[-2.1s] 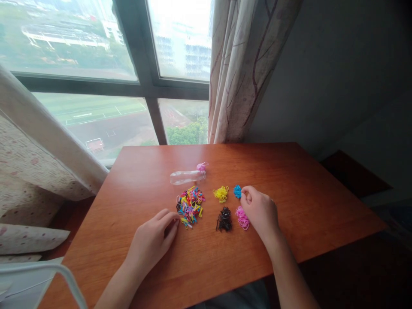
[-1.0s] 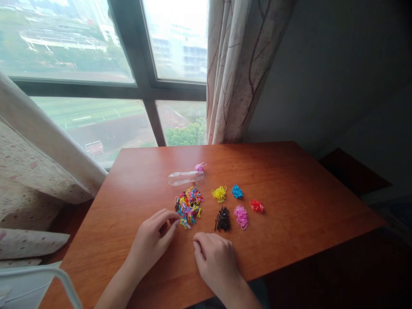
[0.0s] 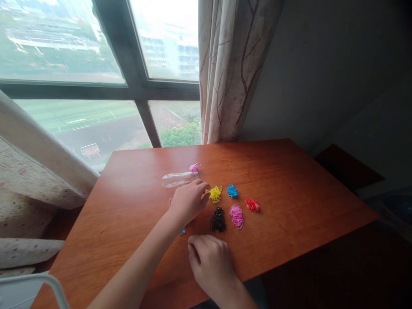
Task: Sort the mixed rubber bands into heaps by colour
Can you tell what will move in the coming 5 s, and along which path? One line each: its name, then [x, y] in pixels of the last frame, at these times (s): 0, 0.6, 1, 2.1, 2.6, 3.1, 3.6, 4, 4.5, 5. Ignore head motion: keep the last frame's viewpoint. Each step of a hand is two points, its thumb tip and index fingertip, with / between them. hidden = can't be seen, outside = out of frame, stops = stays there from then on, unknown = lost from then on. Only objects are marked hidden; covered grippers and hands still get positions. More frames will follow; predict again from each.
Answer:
blue rubber band: hidden hidden hidden hidden [178, 230] [178, 230] [178, 229] [179, 226] [233, 199] hidden
left hand: [207, 192]/[209, 191] [168, 218]/[171, 218] [170, 219]/[173, 219] stops
right hand: [196, 247]/[190, 250] [195, 236]/[192, 226] [193, 230]/[193, 217] [187, 230]/[184, 230] [191, 231]/[187, 224] [188, 232]/[184, 230] [188, 234]/[183, 233] [188, 231]/[184, 236] [236, 202]/[233, 205] [239, 193]/[235, 193]

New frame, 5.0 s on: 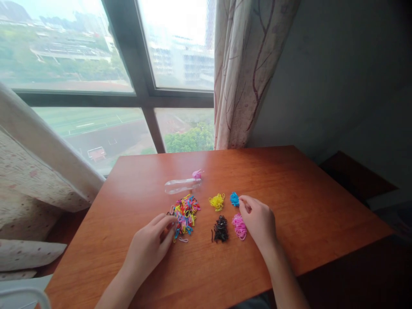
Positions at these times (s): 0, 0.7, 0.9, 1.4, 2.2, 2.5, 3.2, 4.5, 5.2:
yellow rubber band: hidden [175, 240] [175, 240] [175, 240] [201, 207] [207, 207] [214, 202] hidden hidden
left hand: [174, 227]/[177, 226] [170, 236]/[173, 236] [170, 236]/[174, 236] [170, 236]/[171, 239] [199, 206]/[200, 210] [205, 200]/[205, 204] [210, 200]/[211, 204] [169, 231]/[172, 230] [169, 231]/[172, 230]
right hand: [243, 202]/[238, 201] [198, 253]/[192, 261] [198, 252]/[192, 260] [197, 252]/[193, 260] [196, 254]/[190, 258] [196, 254]/[190, 256] [196, 254]/[190, 257] [198, 239]/[192, 233] [195, 237]/[190, 238]

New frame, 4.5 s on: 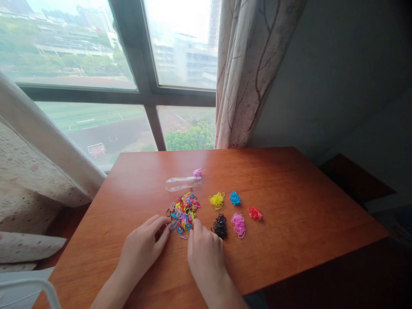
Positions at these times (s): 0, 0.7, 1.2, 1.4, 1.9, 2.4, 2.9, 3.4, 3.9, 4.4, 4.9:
blue rubber band: [190, 227] [189, 227] [238, 199] [236, 197] hidden hidden hidden hidden hidden hidden hidden
blue rubber band: hidden hidden hidden hidden [175, 225] [175, 225] [177, 222] [233, 194] hidden hidden hidden
pink rubber band: [183, 236] [183, 236] [183, 236] [183, 236] [183, 236] [183, 236] [183, 236] [183, 236] [183, 236] [183, 236] [210, 231]
left hand: [169, 227]/[172, 226] [169, 227]/[172, 227] [170, 227]/[173, 227] [169, 228]/[172, 227] [170, 230]/[173, 229] [169, 229]/[171, 230] [175, 223]/[178, 225] [227, 198]/[229, 200] [219, 196]/[220, 199] [175, 219]/[177, 221] [172, 226]/[174, 228]
right hand: [197, 235]/[192, 230] [194, 233]/[189, 235] [242, 201]/[240, 203] [241, 196]/[239, 197] [229, 214]/[223, 215] [200, 252]/[192, 258] [198, 256]/[192, 262] [198, 256]/[193, 261] [199, 256]/[191, 259] [191, 242]/[185, 243] [217, 235]/[213, 240]

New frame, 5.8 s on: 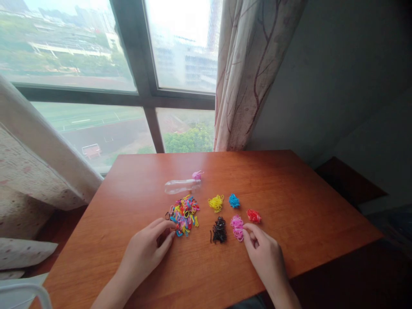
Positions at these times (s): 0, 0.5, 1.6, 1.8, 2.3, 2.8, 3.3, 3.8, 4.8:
black rubber band: hidden hidden hidden hidden [181, 246] [190, 237] [216, 227] hidden hidden
blue rubber band: [180, 233] [180, 233] [181, 232] [181, 233] [181, 248] [196, 251] [218, 256] [239, 212] [233, 192]
left hand: [172, 233]/[177, 231] [174, 233]/[178, 234] [176, 232]/[176, 235] [177, 233]/[177, 237] [177, 245]/[173, 254] [185, 237]/[184, 243] [211, 227]/[215, 231] [189, 227]/[193, 230] [167, 231]/[169, 233]
right hand: [245, 231]/[242, 231] [213, 249]/[207, 252] [200, 259]/[196, 267] [201, 259]/[195, 264] [190, 250]/[182, 251] [201, 258]/[196, 262] [224, 261]/[218, 262] [244, 218]/[240, 218] [233, 207]/[226, 206]

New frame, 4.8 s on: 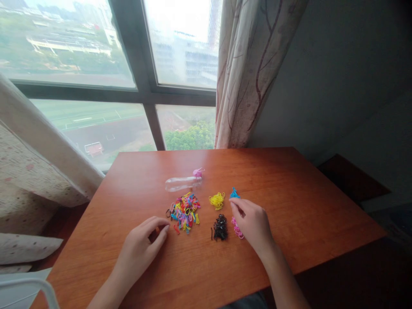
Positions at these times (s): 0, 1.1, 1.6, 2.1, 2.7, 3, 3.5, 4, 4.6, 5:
red rubber band: [176, 229] [176, 229] [176, 229] [176, 229] [180, 226] [188, 221] [257, 210] hidden hidden hidden
left hand: [168, 228]/[170, 230] [170, 230]/[173, 231] [169, 229]/[172, 229] [171, 230]/[174, 232] [178, 225]/[179, 228] [184, 219]/[186, 222] [252, 209]/[255, 209] [215, 201]/[220, 200] [169, 214]/[171, 210] [173, 218]/[177, 216]
right hand: [234, 204]/[227, 204] [241, 188]/[234, 192] [237, 190]/[230, 192] [196, 258]/[184, 258] [197, 258]/[187, 258] [197, 259]/[186, 259] [198, 262]/[189, 263] [201, 250]/[189, 249] [191, 228]/[188, 227] [193, 222]/[190, 223]

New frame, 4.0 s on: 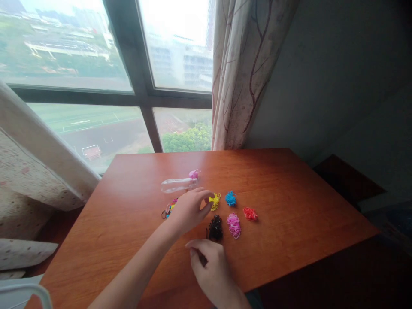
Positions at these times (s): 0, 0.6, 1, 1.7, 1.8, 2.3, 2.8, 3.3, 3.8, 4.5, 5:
pink rubber band: hidden hidden [184, 221] [183, 218] [183, 218] [197, 219] [236, 226] [233, 225] hidden hidden hidden
blue rubber band: hidden hidden [173, 219] [180, 220] [181, 222] [182, 229] [183, 223] [188, 220] [228, 192] [232, 192] hidden
left hand: [210, 202]/[215, 201] [164, 215]/[167, 212] [168, 220]/[173, 217] [177, 225]/[179, 218] [179, 226]/[180, 222] [181, 229]/[182, 231] [179, 227]/[181, 229] [184, 224]/[187, 227] [224, 197]/[224, 199] [228, 191]/[230, 190] [176, 208]/[180, 207]
right hand: [196, 251]/[184, 250] [186, 229]/[183, 228] [189, 223]/[185, 224] [190, 221]/[185, 222] [188, 221]/[184, 223] [202, 223]/[198, 226] [240, 229]/[238, 229] [237, 231]/[233, 227] [220, 240]/[212, 239] [219, 240]/[212, 240] [211, 246]/[203, 244]

